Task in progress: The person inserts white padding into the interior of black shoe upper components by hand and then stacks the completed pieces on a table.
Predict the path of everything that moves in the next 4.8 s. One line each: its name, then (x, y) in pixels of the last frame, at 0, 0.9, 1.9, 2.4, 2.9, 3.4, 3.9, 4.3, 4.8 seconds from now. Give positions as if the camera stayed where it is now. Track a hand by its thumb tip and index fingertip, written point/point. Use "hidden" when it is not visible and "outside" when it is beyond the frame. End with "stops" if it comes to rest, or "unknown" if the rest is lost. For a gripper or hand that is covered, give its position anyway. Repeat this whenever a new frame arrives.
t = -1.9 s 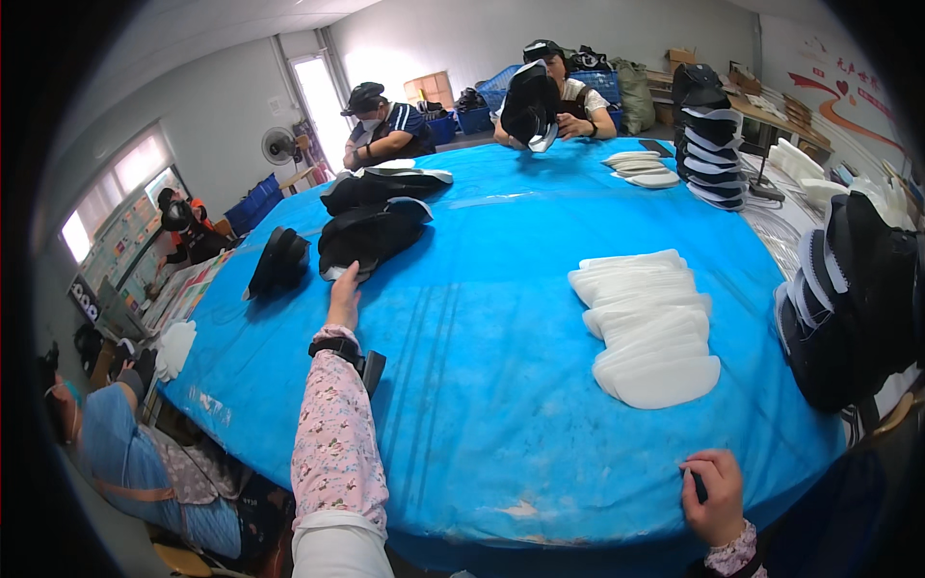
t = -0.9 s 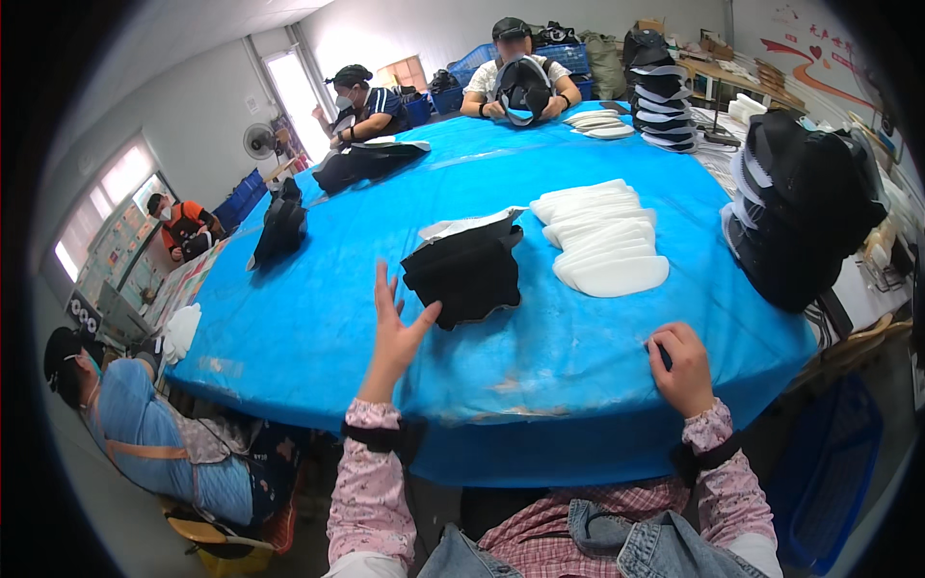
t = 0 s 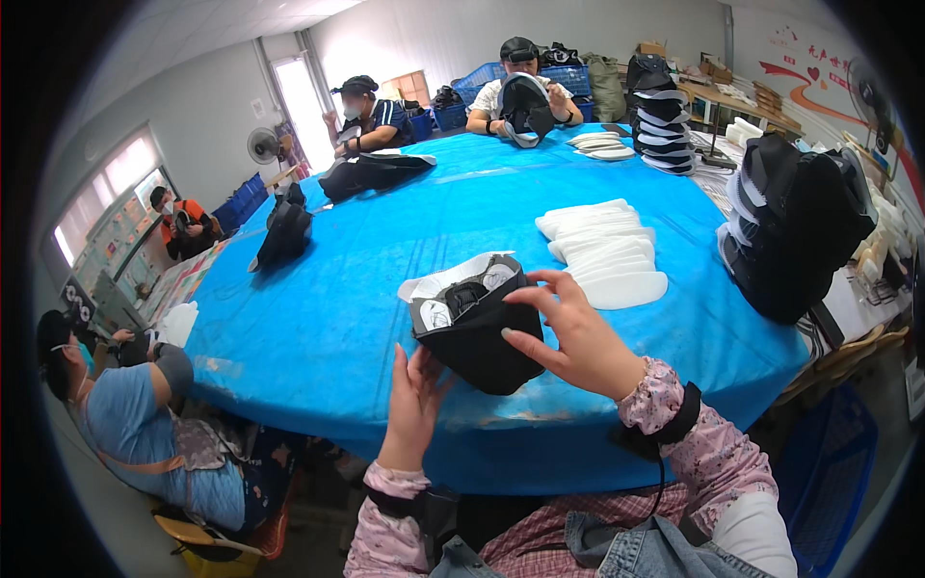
black shoe upper with white lining: (474, 324) (458, 280) (433, 302) (497, 309) (486, 302) (470, 300) (503, 274) (509, 298) (485, 296)
white oval padding piece: (620, 290) (620, 290) (603, 296) (611, 280) (626, 330) (526, 399) (477, 374) (482, 373) (489, 360)
left hand: (400, 346)/(428, 330) (435, 330)/(435, 315) (422, 354)/(408, 342) (436, 352)/(384, 333) (438, 365)/(404, 351) (463, 367)/(444, 315) (498, 384)/(469, 313) (490, 395)/(477, 349) (482, 369)/(479, 349)
right hand: (517, 335)/(525, 285) (573, 299)/(565, 263) (636, 283)/(637, 289) (652, 268)/(641, 268) (681, 334)/(664, 336) (548, 324)/(534, 348) (499, 330)/(492, 327) (498, 358)/(479, 328) (502, 382)/(511, 360)

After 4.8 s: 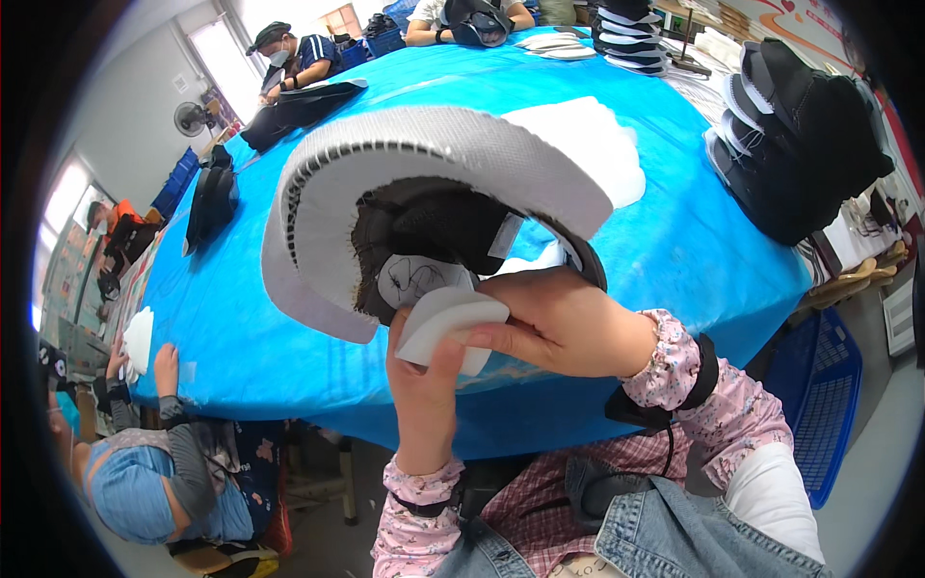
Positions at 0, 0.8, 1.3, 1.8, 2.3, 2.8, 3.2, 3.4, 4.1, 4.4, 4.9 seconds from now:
black shoe upper with white lining: (434, 231) (476, 230) (564, 209) (505, 210) (513, 201) (569, 200) (571, 200) (570, 201) (577, 203) (546, 183) (554, 197)
white oval padding piece: (451, 324) (464, 326) (529, 279) (511, 271) (529, 254) (526, 271) (525, 271) (524, 272) (515, 280) (526, 275) (544, 266)
left hand: (443, 334)/(438, 300) (443, 333)/(445, 295) (494, 343)/(484, 245) (441, 349)/(454, 227) (447, 322)/(457, 224) (496, 328)/(512, 249) (501, 328)/(509, 246) (500, 330)/(506, 248) (495, 365)/(519, 286) (516, 303)/(526, 240) (525, 291)/(523, 241)
right hand: (473, 349)/(481, 311) (492, 328)/(482, 322) (540, 282)/(560, 288) (519, 267)/(544, 285) (534, 252)/(566, 277) (532, 266)/(556, 283) (529, 265)/(553, 285) (530, 268)/(553, 284) (527, 272)/(546, 278) (536, 283)/(546, 283) (559, 273)/(581, 266)

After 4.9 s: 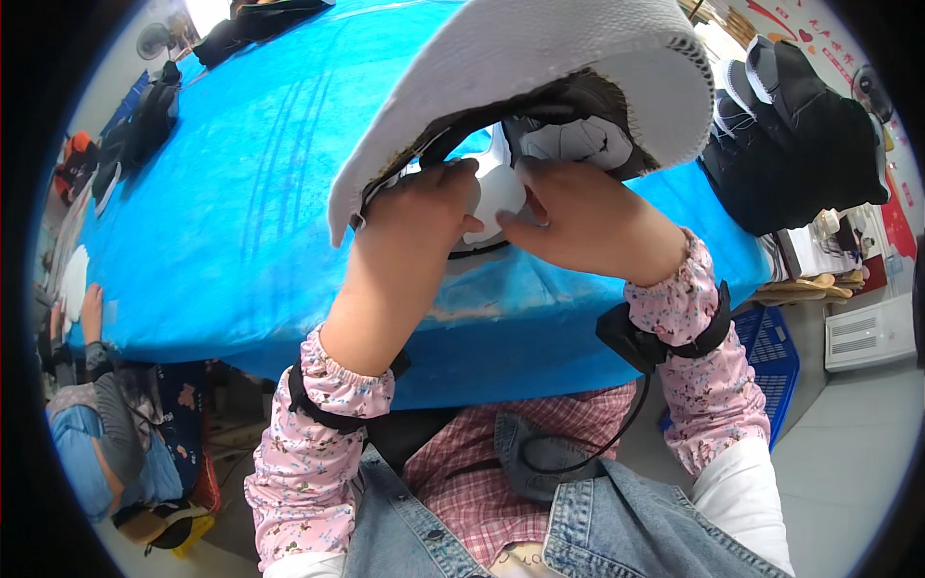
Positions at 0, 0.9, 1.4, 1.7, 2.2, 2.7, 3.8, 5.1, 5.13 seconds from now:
black shoe upper with white lining: (520, 123) (549, 137) (418, 140) (326, 186) (319, 189) (326, 187) (335, 180) (311, 178) (330, 162)
white oval padding piece: (494, 198) (529, 215) (485, 207) (430, 211) (410, 228) (416, 234) hidden hidden hidden
left hand: (468, 224)/(475, 166) (491, 208)/(503, 168) (440, 232)/(426, 177) (398, 232)/(388, 191) (356, 226)/(350, 222) (392, 216)/(387, 202) (444, 171)/(460, 134) (458, 213)/(452, 201) (462, 223)/(454, 215)
right hand: (512, 207)/(537, 205) (562, 207)/(572, 213) (522, 239)/(545, 211) (484, 210)/(485, 146) (472, 213)/(458, 148) (469, 218)/(455, 153) (438, 224)/(441, 163) (466, 202)/(466, 159) (472, 192)/(472, 161)

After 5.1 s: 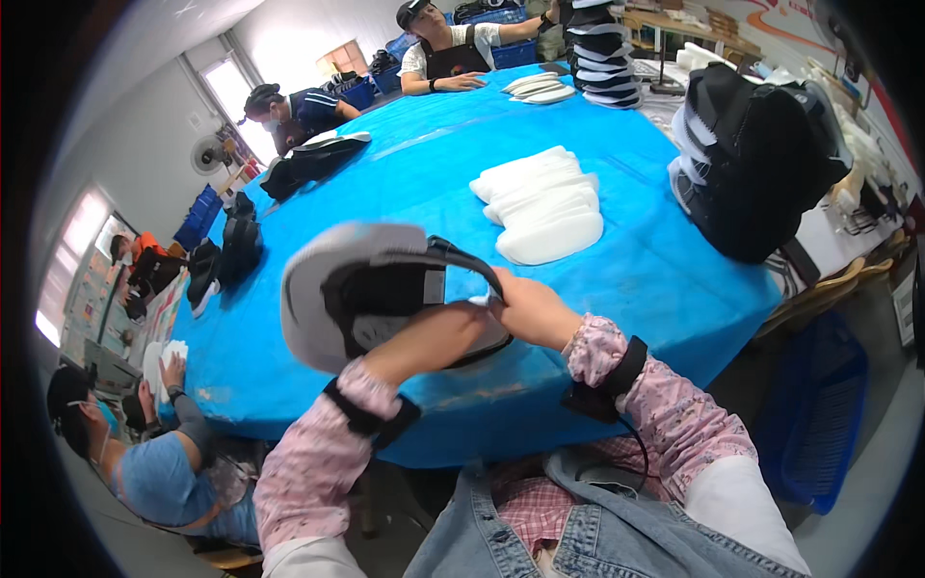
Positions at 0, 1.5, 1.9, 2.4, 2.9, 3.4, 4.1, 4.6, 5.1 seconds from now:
black shoe upper with white lining: (393, 296) (422, 336) (310, 266) (387, 300) (783, 30) (820, 99) (790, 72) (771, 76) (776, 81)
left hand: (487, 327)/(484, 321) (323, 294)/(373, 348) (344, 393)/(342, 408) (364, 352)/(375, 392) (312, 309)/(318, 279) (345, 295)/(341, 269) (386, 305)/(384, 273) (424, 307)/(421, 280) (438, 327)/(434, 297)
right hand: (495, 301)/(493, 277) (453, 225)/(477, 300) (528, 226)/(434, 265) (403, 414)/(449, 389) (856, 147)/(828, 109) (868, 169)/(853, 153) (790, 108)/(806, 71) (778, 111)/(805, 74) (789, 109)/(810, 69)

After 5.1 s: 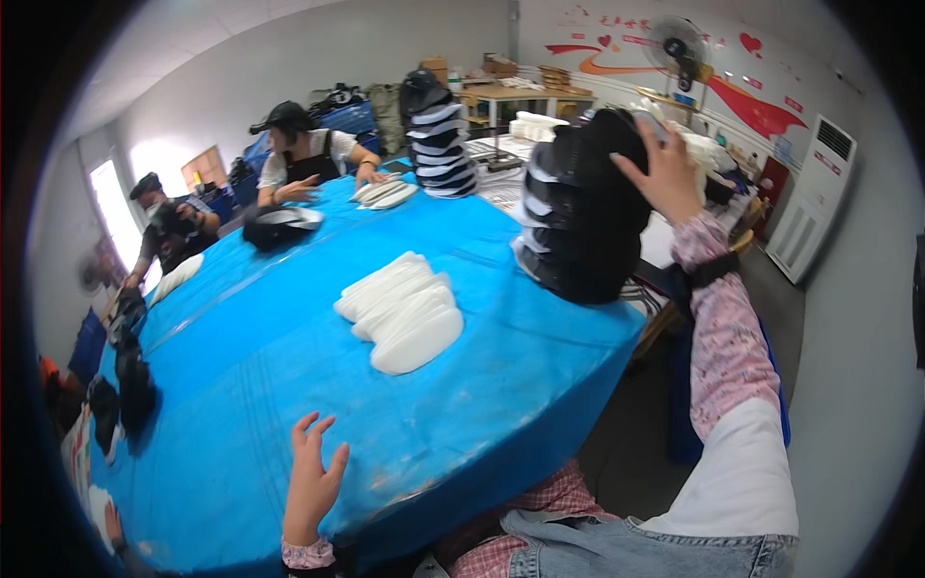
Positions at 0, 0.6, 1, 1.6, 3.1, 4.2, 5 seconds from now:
black shoe upper with white lining: (600, 147) (572, 154) stops
white oval padding piece: (419, 342) (419, 342) (419, 342) (419, 342) (419, 342) (335, 391) (261, 390)
left hand: (342, 451)/(330, 424) (333, 468)/(320, 454) (324, 454)/(313, 446) (204, 444)/(191, 423) (224, 433)/(216, 434) (276, 403)/(288, 393) (270, 406)/(266, 389)
right hand: (618, 161)/(637, 115) (573, 221)/(565, 188) (458, 414)/(449, 387) (479, 426)/(473, 400) (488, 416)/(482, 405) (368, 391)/(373, 401) (495, 362)/(496, 367)

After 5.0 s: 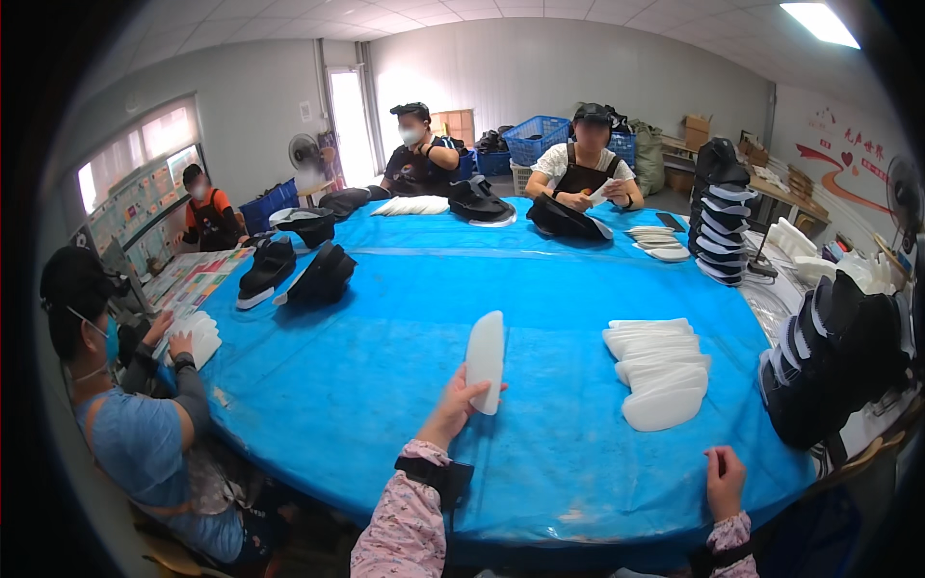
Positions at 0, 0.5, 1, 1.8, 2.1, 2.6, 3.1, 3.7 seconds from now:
white oval padding piece: (486, 361) (446, 361) (441, 363) (444, 362) (444, 362) (444, 368) (324, 317) (311, 300)
left hand: (488, 381)/(487, 363) (459, 378)/(440, 352) (456, 380)/(434, 354) (458, 380)/(437, 354) (458, 379)/(438, 355) (456, 379)/(439, 357) (327, 335)/(303, 309) (311, 319)/(298, 288)
right hand: (707, 453)/(703, 458) (711, 470)/(713, 471) (734, 475)/(730, 483) stops

